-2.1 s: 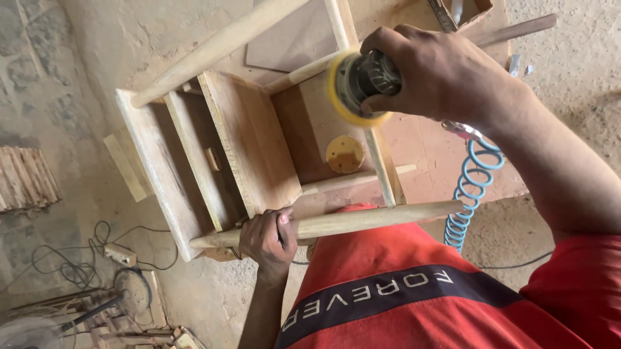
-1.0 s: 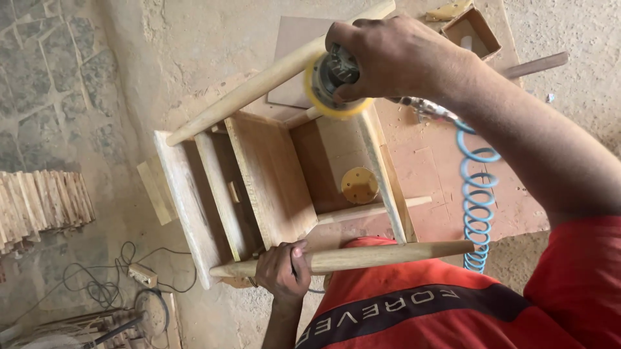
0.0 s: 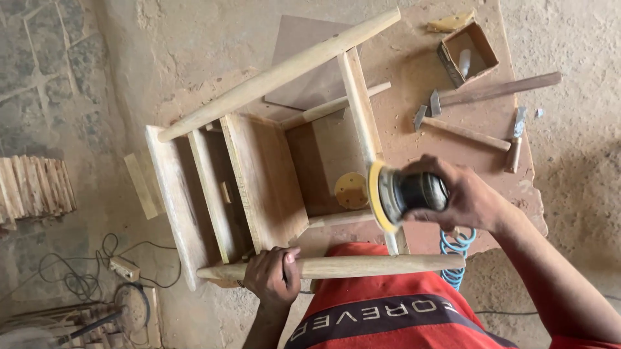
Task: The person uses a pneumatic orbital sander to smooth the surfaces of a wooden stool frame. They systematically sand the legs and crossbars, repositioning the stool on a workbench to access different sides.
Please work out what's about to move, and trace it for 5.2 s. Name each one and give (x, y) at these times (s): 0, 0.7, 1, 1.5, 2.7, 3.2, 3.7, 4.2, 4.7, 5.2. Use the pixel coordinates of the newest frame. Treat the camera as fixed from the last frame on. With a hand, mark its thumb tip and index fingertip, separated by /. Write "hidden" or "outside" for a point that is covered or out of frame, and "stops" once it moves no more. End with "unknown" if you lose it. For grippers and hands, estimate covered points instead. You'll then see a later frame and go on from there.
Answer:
pneumatic orbital sander with yellow pad: (406, 195) (339, 142) (367, 209) (361, 208) (287, 269) (425, 235) (197, 248) (192, 247) (296, 265) (286, 257)
wooden stool frame: (275, 174) (268, 172) (260, 174) (254, 184) (232, 197) (222, 197) (239, 195) (243, 190) (247, 176) (258, 173)
left hand: (286, 248)/(294, 248) (284, 244)/(293, 243) (281, 245)/(290, 242) (281, 244)/(287, 243) (255, 288)/(259, 261) (198, 254)/(201, 236) (180, 229)/(184, 202) (190, 231)/(201, 205) (191, 240)/(192, 205) (197, 242)/(187, 212)
right hand: (411, 216)/(406, 165) (348, 154)/(349, 113) (371, 218)/(368, 184) (366, 220)/(374, 182) (295, 292)/(299, 267) (410, 247)/(455, 226) (205, 259)/(198, 244) (197, 262)/(191, 242) (292, 277)/(301, 273) (289, 274)/(299, 257)

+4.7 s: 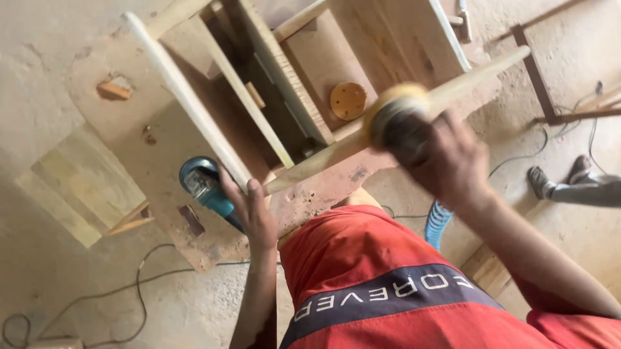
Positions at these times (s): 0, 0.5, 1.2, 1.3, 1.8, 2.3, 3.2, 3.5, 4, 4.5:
pneumatic orbital sander with yellow pad: (403, 126) (397, 114) (501, 46) (527, 45) (394, 136) (538, 68) (380, 108) (376, 112) (378, 102) (423, 68)
wooden stool frame: (301, 78) (309, 75) (346, 66) (355, 67) (346, 65) (357, 70) (340, 52) (321, 55) (313, 64) (321, 68)
left hand: (252, 183)/(221, 162) (258, 185)/(225, 162) (292, 139)/(264, 114) (293, 138)/(268, 115) (292, 134)/(272, 117) (293, 126)/(282, 120) (285, 135)/(278, 129) (282, 144)/(277, 140) (284, 152)/(282, 150) (280, 153)/(280, 155)
right hand: (395, 151)/(417, 123) (402, 136)/(415, 99) (487, 70)/(519, 25) (507, 60)/(547, 15) (382, 159)/(403, 131) (539, 70)/(549, 66) (401, 94)/(369, 103) (378, 92)/(349, 111) (379, 100)/(341, 110) (435, 59)/(395, 72)

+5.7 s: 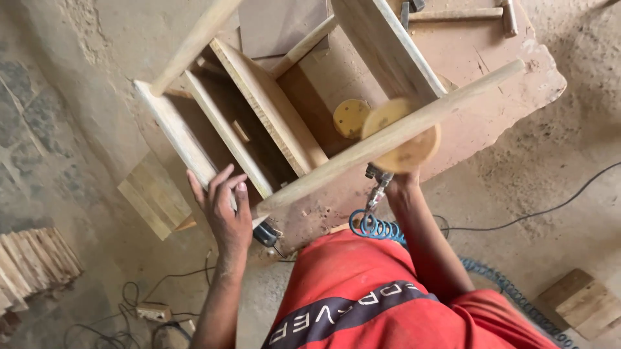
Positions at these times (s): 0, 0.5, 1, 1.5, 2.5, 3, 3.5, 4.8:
pneumatic orbital sander with yellow pad: (400, 138) (413, 154) (442, 116) (336, 91) (177, 44) (176, 55) (197, 23) (180, 45)
wooden stool frame: (286, 102) (280, 102) (268, 114) (248, 125) (215, 124) (214, 128) (222, 128) (240, 123)
left hand: (241, 184)/(244, 182) (236, 180)/(239, 177) (234, 182)/(238, 176) (220, 200)/(205, 178) (210, 196)/(196, 178) (213, 194)/(193, 177) (214, 197)/(198, 180) (217, 200)/(206, 179)
right hand: (415, 129)/(387, 120) (400, 167)/(450, 155) (425, 140)/(472, 111) (342, 98)/(331, 39) (188, 63)/(159, 13) (169, 60)/(153, 15) (181, 37)/outside (200, 67)/(169, 26)

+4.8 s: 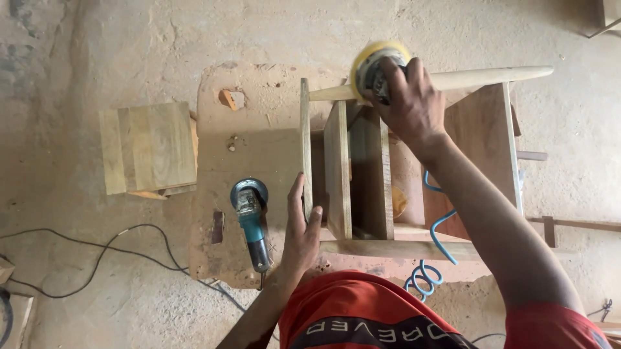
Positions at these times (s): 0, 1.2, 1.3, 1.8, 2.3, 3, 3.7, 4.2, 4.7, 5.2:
pneumatic orbital sander with yellow pad: (380, 74) (373, 72) (398, 71) (523, 63) (461, 55) (538, 74) (380, 66) (417, 66) (337, 79) (328, 77)
wooden stool frame: (398, 167) (387, 173) (386, 173) (397, 161) (395, 163) (405, 171) (397, 172) (390, 177) stops
right hand: (371, 96)/(393, 60) (355, 74)/(368, 57) (380, 71)/(395, 63) (515, 52)/(539, 47) (449, 62)/(490, 30) (544, 63)/(585, 54) (370, 80)/(395, 47) (406, 75)/(437, 41) (327, 77)/(342, 45) (320, 79)/(334, 49)

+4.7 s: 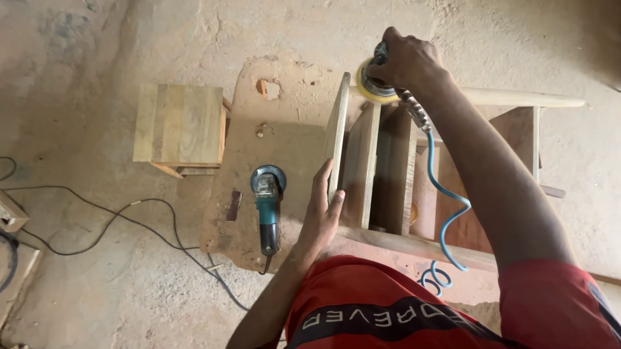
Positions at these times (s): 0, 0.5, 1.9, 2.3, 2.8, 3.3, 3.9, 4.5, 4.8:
pneumatic orbital sander with yellow pad: (379, 77) (371, 73) (335, 136) (349, 84) (420, 99) (568, 103) (436, 74) (535, 79) (568, 82)
wooden stool frame: (417, 173) (417, 172) (427, 176) (426, 176) (425, 184) (433, 174) (422, 174) (427, 165) (424, 162)
left hand: (341, 191)/(329, 161) (342, 191)/(330, 163) (351, 197)/(333, 169) (350, 196)/(333, 167) (348, 202)/(340, 175) (352, 191)/(333, 161) (350, 183)/(333, 156) (351, 177)/(328, 152) (349, 176)/(324, 153)
right hand: (370, 73)/(390, 45) (364, 73)/(381, 48) (329, 143)/(339, 112) (341, 88)/(360, 62) (415, 105)/(439, 78) (557, 91)/(598, 86) (425, 86)/(454, 60) (516, 84)/(563, 70) (562, 82)/(607, 77)

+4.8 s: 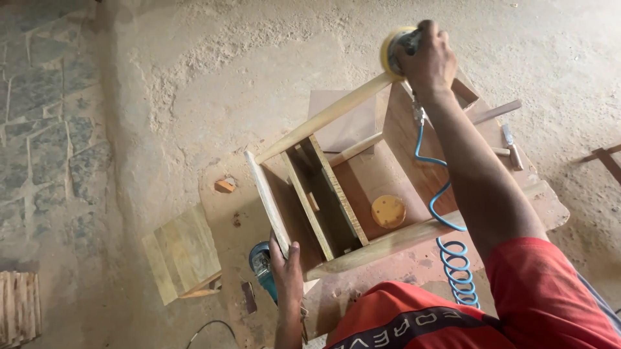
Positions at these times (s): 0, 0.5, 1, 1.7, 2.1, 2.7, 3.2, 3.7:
pneumatic orbital sander with yellow pad: (403, 51) (364, 67) (401, 50) (306, 114) (285, 129) (411, 56) (293, 126) (339, 85)
right hand: (398, 54)/(424, 29) (359, 83)/(380, 47) (387, 42)/(409, 16) (292, 121)/(294, 100) (274, 133)/(275, 109) (400, 54)/(422, 27) (292, 136)/(289, 104) (341, 93)/(351, 59)

